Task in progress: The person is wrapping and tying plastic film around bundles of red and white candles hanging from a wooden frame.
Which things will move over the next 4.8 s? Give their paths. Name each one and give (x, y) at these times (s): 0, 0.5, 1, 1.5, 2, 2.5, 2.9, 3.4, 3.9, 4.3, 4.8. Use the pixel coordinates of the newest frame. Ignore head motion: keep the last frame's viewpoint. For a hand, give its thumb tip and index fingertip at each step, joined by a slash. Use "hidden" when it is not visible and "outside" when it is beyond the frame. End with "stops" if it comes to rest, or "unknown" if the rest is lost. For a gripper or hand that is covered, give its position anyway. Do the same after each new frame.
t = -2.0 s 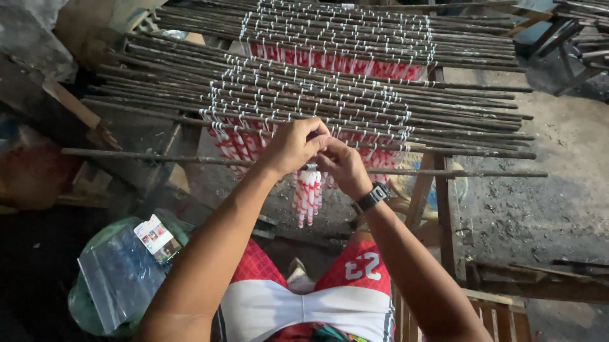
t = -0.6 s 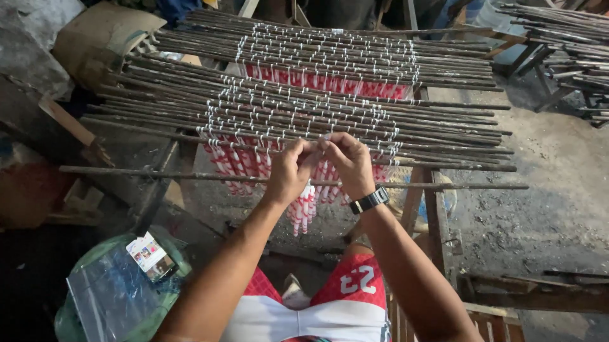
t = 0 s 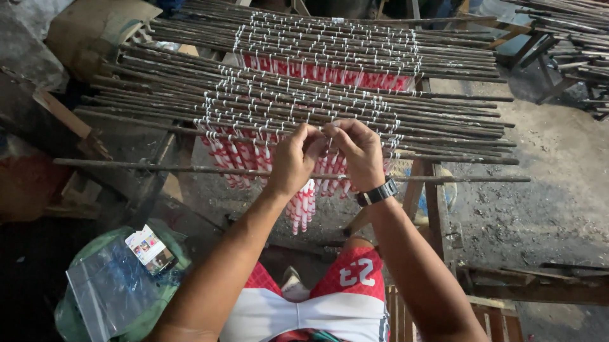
thin blue string: (322, 130) (323, 137) (327, 140) (313, 202) (310, 188) (319, 182) (320, 178) (316, 177) (317, 173) (322, 176) hidden
left hand: (323, 139)/(324, 139) (331, 156)/(326, 154) (334, 156)/(330, 150) (320, 212)/(319, 211) (305, 194)/(305, 196) (318, 182)/(316, 179) (316, 180)/(319, 182) (313, 171)/(316, 178) (315, 173)/(317, 178) (314, 181)/(318, 170) (312, 198)/(312, 197)
right hand: (329, 128)/(327, 126) (333, 138)/(333, 136) (332, 140)/(333, 140) (318, 194)/(309, 200) (320, 195)/(321, 196) (323, 191)/(323, 194) (326, 178)/(327, 176) (316, 178)/(319, 174) (319, 176)/(322, 174) (326, 171)/(324, 173) (370, 172)/(365, 160)

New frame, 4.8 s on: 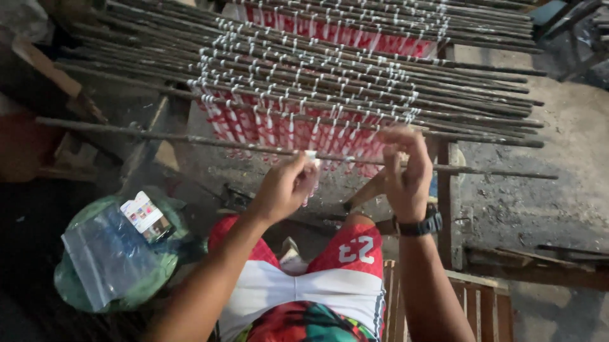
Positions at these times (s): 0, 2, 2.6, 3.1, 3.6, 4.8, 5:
bundle of red and white candles: (310, 179) (299, 140) stops
wooden rod: hidden (276, 165) (292, 156) (297, 150) (296, 149) (277, 149) (273, 148)
bundle of red and white candles: hidden (314, 206) (307, 172) (296, 177) (300, 168) (292, 177) (287, 182)
left hand: (318, 173)/(318, 171) (237, 154)/(228, 141) (242, 151)/(237, 138) (190, 175)/(187, 168) (231, 154)/(220, 145) (258, 150)/(249, 138) (259, 148)/(249, 138)
right hand: (386, 147)/(380, 133) (459, 230)/(467, 189) (404, 164)/(399, 158) (412, 172)/(413, 167) (398, 165)/(394, 155) (299, 178)/(306, 163) (293, 182)/(301, 159)

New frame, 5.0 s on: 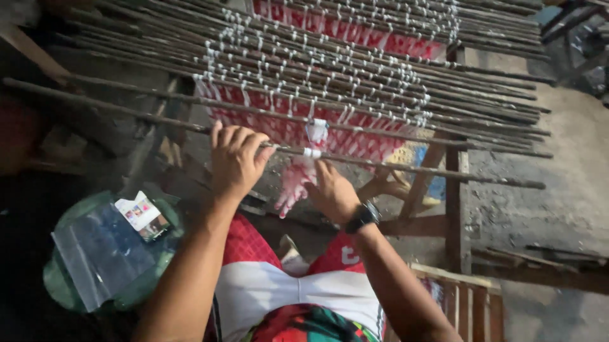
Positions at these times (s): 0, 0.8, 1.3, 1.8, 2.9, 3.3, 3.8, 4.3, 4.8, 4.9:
wooden rod: (289, 149) (290, 151) (290, 153) (299, 154) stops
thin blue string: hidden (331, 96) (343, 89) (334, 124) (330, 127) stops
left hand: (274, 149)/(265, 138) (273, 150)/(263, 141) (273, 151)/(264, 143) (273, 190)/(267, 174) (101, 254)/(101, 254) (106, 254)/(102, 258) (97, 256)/(93, 263) (60, 259)/(53, 263) (91, 258)/(85, 258) (98, 260)/(76, 262)
right hand: (306, 184)/(314, 161) (336, 86)/(337, 84) (348, 96)/(351, 107) (337, 149)/(335, 131) (329, 135)/(329, 128) (339, 138)/(332, 131) stops

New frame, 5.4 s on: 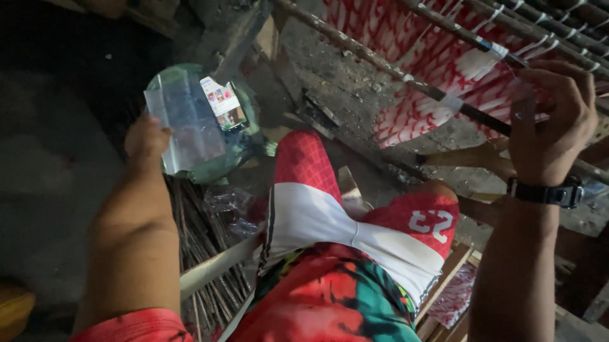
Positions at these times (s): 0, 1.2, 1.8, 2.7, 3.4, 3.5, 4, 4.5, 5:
thin blue string: (512, 70) (519, 72) (528, 71) (499, 98) stops
thin blue string: hidden (115, 109) (101, 99) (155, 104) (242, 141) (256, 147) (338, 182) (419, 196) (488, 184)
left hand: (170, 129)/(159, 126) (111, 119)/(111, 117) (103, 92)/(97, 92) (150, 106)/(147, 103) (170, 108)/(166, 100) (161, 107)/(150, 87) (284, 200)/(292, 186) (432, 164)/(438, 174) (472, 194)/(464, 204)
right hand: (530, 91)/(522, 75) (537, 99)/(536, 86) (551, 109)/(572, 78) (158, 120)/(127, 74) (203, 116)/(215, 115) (224, 130)/(235, 135) (367, 162)/(355, 170) (423, 209)/(405, 210) (494, 198)/(479, 176)

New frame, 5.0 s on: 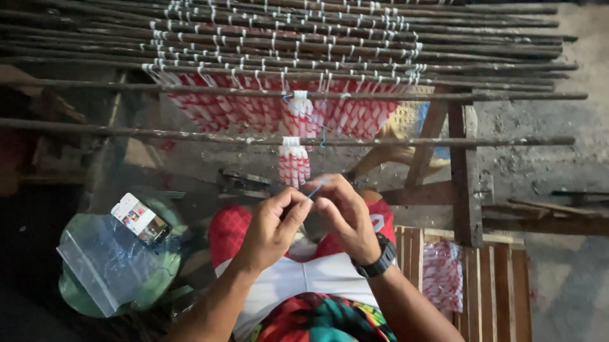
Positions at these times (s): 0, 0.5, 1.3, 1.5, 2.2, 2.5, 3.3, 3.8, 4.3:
thin blue string: (315, 190) (299, 195) (304, 194) (306, 199) (305, 204) (310, 204) (313, 199) (276, 166) (238, 118)
left hand: (308, 203)/(312, 212) (288, 202)/(290, 204) (290, 200)/(292, 200) (291, 202)/(297, 203) (303, 208)/(306, 197) (301, 206)/(302, 206) (283, 208)/(281, 213) (239, 170)/(238, 174) (223, 115)/(219, 115)
right hand: (320, 198)/(310, 187) (310, 188)/(309, 194) (306, 209)/(311, 172) (306, 204)/(310, 188) (313, 200)/(313, 201) (317, 203)/(315, 201) (348, 178)/(345, 176) (314, 159)/(310, 159) (361, 121)/(358, 113)

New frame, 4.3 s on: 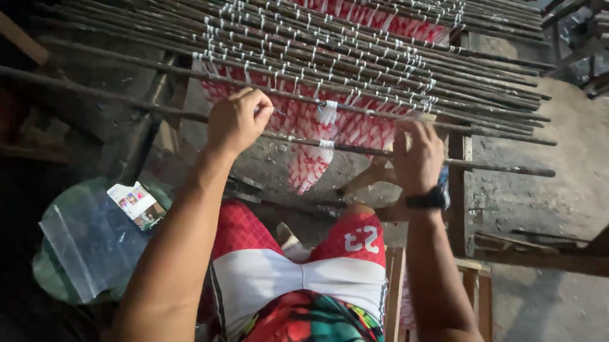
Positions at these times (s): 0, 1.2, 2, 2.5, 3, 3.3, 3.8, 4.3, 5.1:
wooden rod: (306, 142) (277, 143) (282, 145) (293, 143) (305, 139) (295, 145) (314, 138) (314, 140) (321, 140)
thin blue string: (284, 114) (281, 130) (280, 122) (281, 118) (296, 117) (309, 137) (322, 136) (324, 137) hidden
left hand: (267, 110)/(263, 109) (253, 106)/(254, 119) (254, 103)/(254, 115) (250, 103)/(250, 116) (263, 114)/(262, 125) (285, 130)/(286, 143) (295, 133)/(293, 142) (298, 133)/(295, 146) (309, 131)/(305, 145)
right hand: (394, 134)/(392, 127) (306, 153)/(323, 156) (322, 146)/(324, 153) (327, 157)/(336, 150) (350, 153)/(348, 150) (326, 145)/(336, 158) (356, 155)/(342, 150) (356, 152)/(333, 149) (366, 151)/(338, 142)

